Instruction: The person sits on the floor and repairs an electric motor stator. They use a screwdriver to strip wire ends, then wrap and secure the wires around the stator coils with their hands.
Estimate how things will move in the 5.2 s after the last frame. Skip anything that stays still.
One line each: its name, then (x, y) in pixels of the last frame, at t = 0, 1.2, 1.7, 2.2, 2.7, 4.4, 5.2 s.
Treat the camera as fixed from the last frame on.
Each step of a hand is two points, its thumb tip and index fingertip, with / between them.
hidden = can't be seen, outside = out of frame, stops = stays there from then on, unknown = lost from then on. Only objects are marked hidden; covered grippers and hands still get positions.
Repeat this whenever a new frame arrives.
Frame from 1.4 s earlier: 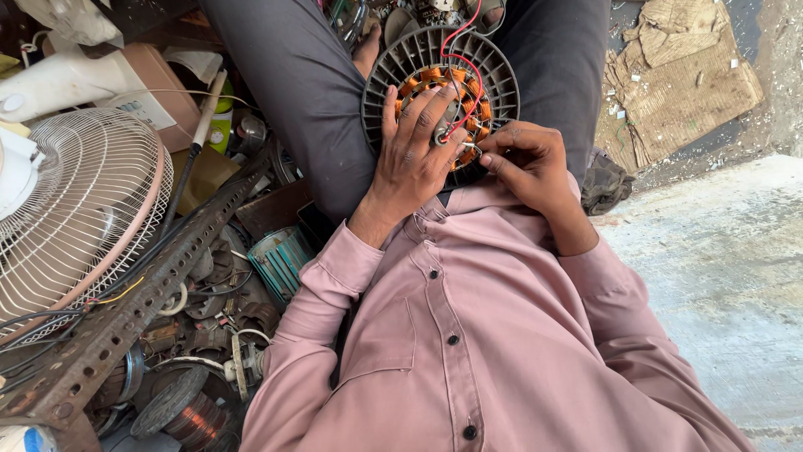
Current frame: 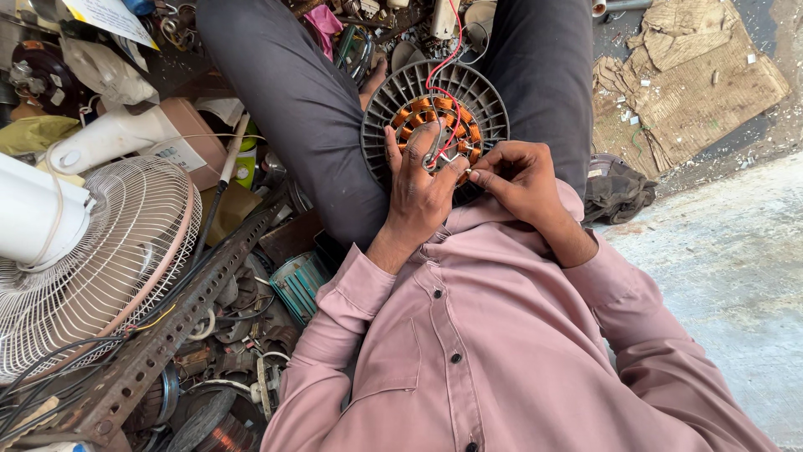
motor stator with copper coils, red lead and black ribbed housing: (435, 131) (433, 135) (436, 138) (433, 133) (432, 132) (400, 153) (421, 140)
left hand: (456, 169)/(462, 160) (436, 154)/(435, 130) (439, 156)/(423, 147) (434, 154)/(418, 148) (428, 150)/(438, 140) (413, 185)/(417, 181) (440, 166)/(435, 165)
right hand: (472, 174)/(479, 171) (448, 175)/(460, 169) (444, 172)/(452, 163) (444, 175)/(449, 156) (469, 173)/(464, 160) outside (519, 135)/(495, 139)

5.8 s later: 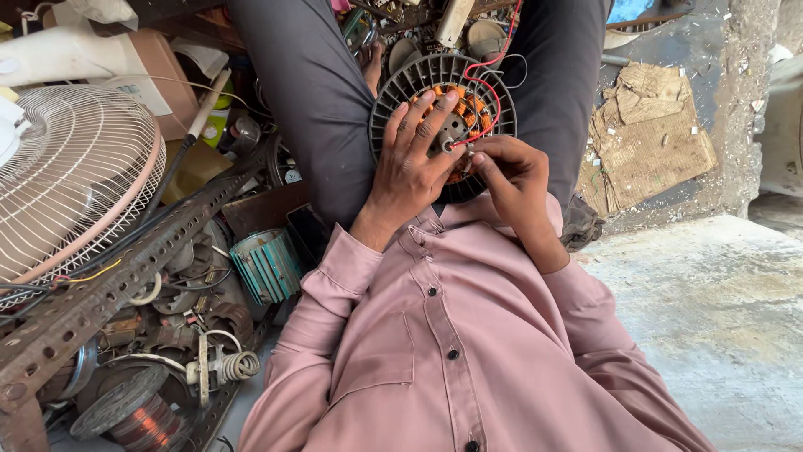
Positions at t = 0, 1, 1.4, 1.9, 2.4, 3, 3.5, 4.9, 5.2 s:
motor stator with copper coils, red lead and black ribbed housing: (445, 126) (435, 123) (433, 124) (430, 126) stops
left hand: (457, 156)/(464, 146) (460, 146)/(466, 132) (459, 142)/(457, 132) (459, 143)/(458, 127) (462, 146)/(458, 134) (455, 146)/(450, 138) (438, 147)/(439, 119) (435, 156)/(425, 144) (451, 164)/(465, 144)
right hand: (477, 155)/(472, 152) (485, 150)/(486, 140) (480, 147)/(484, 141) (470, 150)/(473, 145) (468, 153)/(463, 148) (472, 152)/(472, 150) (467, 148)/(473, 144) (479, 155)/(486, 147) (473, 161)/(481, 152)

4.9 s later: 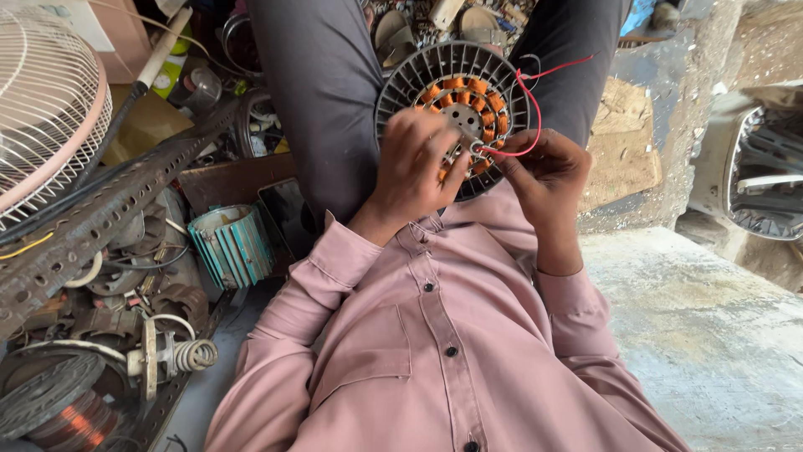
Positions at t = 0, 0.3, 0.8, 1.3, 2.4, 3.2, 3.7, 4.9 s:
motor stator with copper coils, red lead and black ribbed housing: (457, 119) (457, 118) (459, 116) (463, 116) (462, 116) (446, 116) (441, 115) (436, 114)
left hand: (462, 151)/(461, 138) (476, 161)/(497, 142) (474, 160)/(495, 142) (468, 156)/(472, 150) (466, 153)/(464, 149) (461, 161)/(472, 151) (455, 161)/(470, 148) (451, 161)/(462, 150)
right hand: (499, 154)/(508, 147) (493, 160)/(502, 152) (488, 158)/(493, 149) (508, 157)/(513, 147) (486, 157)/(485, 141) (491, 164)/(489, 164) (488, 157)/(488, 157) (475, 165)/(472, 171)

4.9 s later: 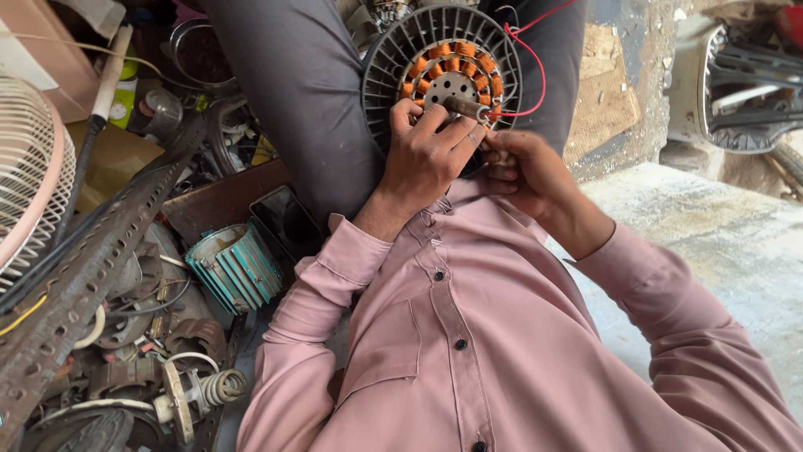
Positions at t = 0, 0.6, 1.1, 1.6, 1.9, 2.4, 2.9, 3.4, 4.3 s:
right hand: (490, 135)/(488, 142) (493, 139)/(489, 143) (491, 141)/(486, 141) (490, 138)/(489, 135) (486, 139)/(485, 146) (480, 143)/(481, 155) (492, 166)/(488, 148) (489, 162)/(493, 147) (484, 145)/(483, 153)

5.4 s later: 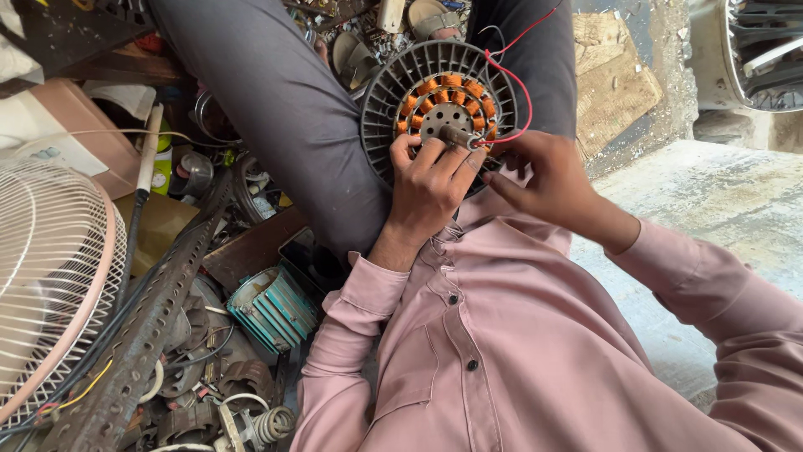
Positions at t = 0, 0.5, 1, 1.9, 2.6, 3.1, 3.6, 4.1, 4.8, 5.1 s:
motor stator with copper coils, red lead and black ribbed housing: (444, 119) (446, 116) (445, 117) (451, 115) (482, 109) (486, 111) (482, 115) (481, 119) (488, 114) (485, 104)
left hand: (471, 161)/(480, 148) (472, 161)/(481, 147) (474, 159)/(481, 146) (478, 156)/(488, 141) (499, 149)/(505, 137) (495, 150)/(501, 133) (490, 153)/(498, 136) (495, 156)/(501, 139) (486, 145)/(494, 92) (473, 134)/(491, 101)
right hand: (500, 167)/(496, 161) (499, 169)/(498, 156) (490, 155)/(493, 167) (499, 148)/(495, 165) (511, 155)/(507, 141) (508, 146)/(511, 140) (512, 146)/(516, 138) (507, 150)/(511, 143) (495, 150)/(503, 132) (481, 154)/(494, 134)

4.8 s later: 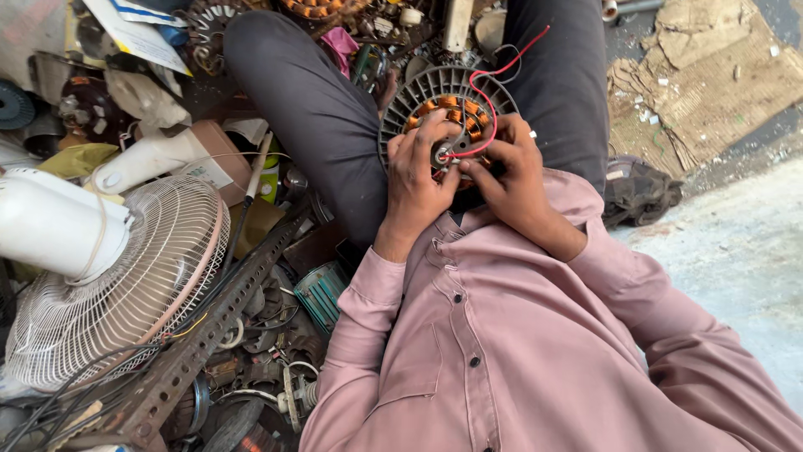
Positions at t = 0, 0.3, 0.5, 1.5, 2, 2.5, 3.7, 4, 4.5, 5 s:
motor stator with copper coils, red lead and black ribbed housing: (449, 134) (450, 125) (446, 124) (452, 126) (448, 127) (450, 135) (439, 144) (437, 145) (441, 148) (434, 146)
left hand: (456, 162)/(441, 117) (447, 151)/(446, 123) (444, 146)/(442, 123) (445, 167)/(429, 144) (448, 166)/(430, 142) (464, 163)/(428, 133) (463, 178)/(441, 162) (460, 169)/(455, 156) (460, 173)/(457, 173) (463, 169)/(458, 169)
right hand: (463, 166)/(466, 150) (452, 170)/(459, 152) (457, 168)/(462, 152) (496, 150)/(489, 126) (476, 158)/(470, 143) (489, 166)/(472, 156) (474, 162)/(472, 151) (490, 173)/(483, 162) unknown

